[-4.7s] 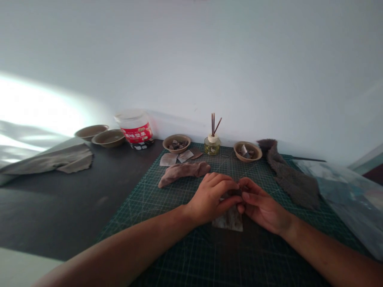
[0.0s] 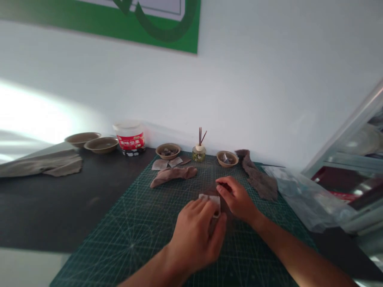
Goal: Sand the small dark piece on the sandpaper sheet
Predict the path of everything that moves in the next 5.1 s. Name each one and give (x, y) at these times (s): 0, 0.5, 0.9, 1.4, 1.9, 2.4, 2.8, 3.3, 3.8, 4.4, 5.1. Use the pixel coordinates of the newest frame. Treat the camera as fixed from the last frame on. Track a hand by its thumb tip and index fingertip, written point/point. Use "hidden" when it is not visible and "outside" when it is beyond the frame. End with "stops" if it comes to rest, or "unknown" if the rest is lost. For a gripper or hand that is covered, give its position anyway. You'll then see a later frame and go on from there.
small dark piece: (218, 186) (216, 186) (210, 194) (208, 202) (209, 203) (205, 209) (202, 209) (204, 213) (210, 199) (209, 198) (205, 219)
right hand: (218, 189)/(215, 184) (217, 189)/(214, 185) (211, 196)/(207, 192) (207, 209)/(208, 205) (209, 207)/(208, 207) (208, 210)/(205, 214) (207, 209)/(206, 214) (208, 210)/(208, 215) (211, 206)/(210, 211) (210, 207)/(211, 212) (207, 213)/(209, 217)

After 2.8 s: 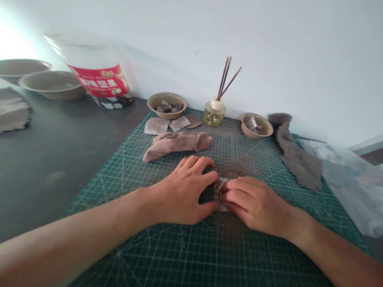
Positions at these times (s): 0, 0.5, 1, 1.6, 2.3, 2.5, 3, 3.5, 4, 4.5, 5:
small dark piece: (220, 195) (223, 201) (232, 182) (230, 181) (224, 209) (231, 182) (223, 192) (235, 200) (226, 183) (226, 200) (229, 178)
right hand: (229, 198)/(226, 202) (230, 198)/(229, 204) (233, 193)/(232, 199) (232, 194)/(233, 200) (229, 202)/(231, 207) (231, 194)/(233, 200) (232, 194)/(232, 199) (234, 201)/(236, 207) (232, 194)/(231, 198) (232, 196)/(231, 199) (232, 192)/(233, 196)

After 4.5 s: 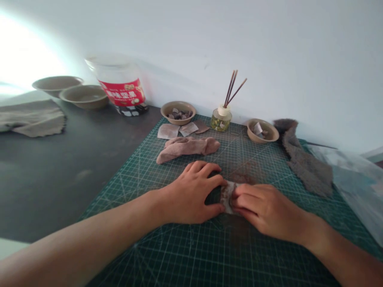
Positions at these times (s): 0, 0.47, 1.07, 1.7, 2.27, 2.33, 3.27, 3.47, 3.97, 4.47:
small dark piece: (232, 202) (234, 180) (231, 182) (230, 191) (234, 211) (230, 197) (233, 188) (235, 209) (239, 180) (228, 199)
right hand: (238, 198)/(237, 201) (238, 193)/(238, 197) (238, 193)/(238, 197) (239, 197)/(238, 201) (240, 205)/(242, 210) (239, 198)/(238, 204) (239, 195)/(239, 199) (238, 201)/(239, 206) (238, 192)/(239, 197) (238, 202)/(240, 207)

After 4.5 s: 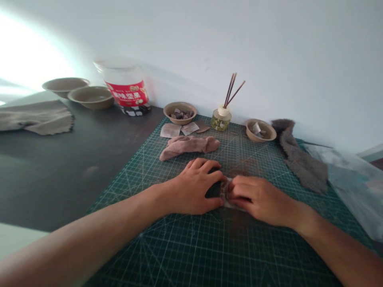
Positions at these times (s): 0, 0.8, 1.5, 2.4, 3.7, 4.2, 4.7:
small dark piece: (228, 195) (233, 200) (227, 201) (235, 205) (226, 191) (241, 203) (234, 175)
right hand: (237, 198)/(239, 202) (234, 206)/(237, 209) (233, 197)/(235, 200) (236, 199)/(239, 204) (234, 196)/(236, 199) (238, 201)/(242, 205) (236, 190)/(239, 194)

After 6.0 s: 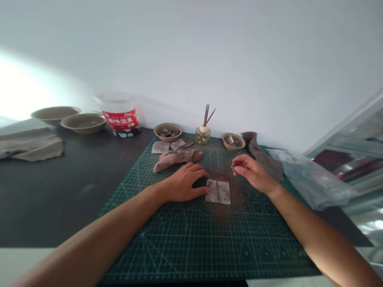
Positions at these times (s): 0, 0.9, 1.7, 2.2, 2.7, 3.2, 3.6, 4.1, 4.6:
small dark piece: (233, 169) hidden hidden (244, 169) hidden hidden hidden hidden hidden

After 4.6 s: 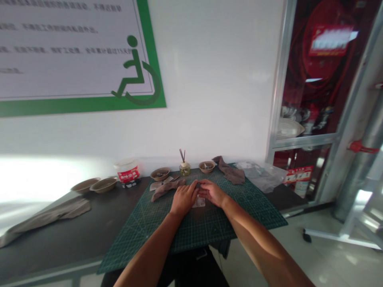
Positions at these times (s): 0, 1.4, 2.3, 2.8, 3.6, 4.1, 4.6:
small dark piece: hidden (195, 198) (196, 203) (193, 201) (193, 203) (198, 206) (197, 196)
left hand: (198, 191)/(197, 184) (188, 207)/(192, 198) stops
right hand: (200, 182)/(197, 182) (195, 203)/(194, 200) (199, 203)/(197, 205) (196, 201)/(195, 204) (197, 201)/(197, 201) (199, 205)/(199, 205) (198, 200)/(200, 202)

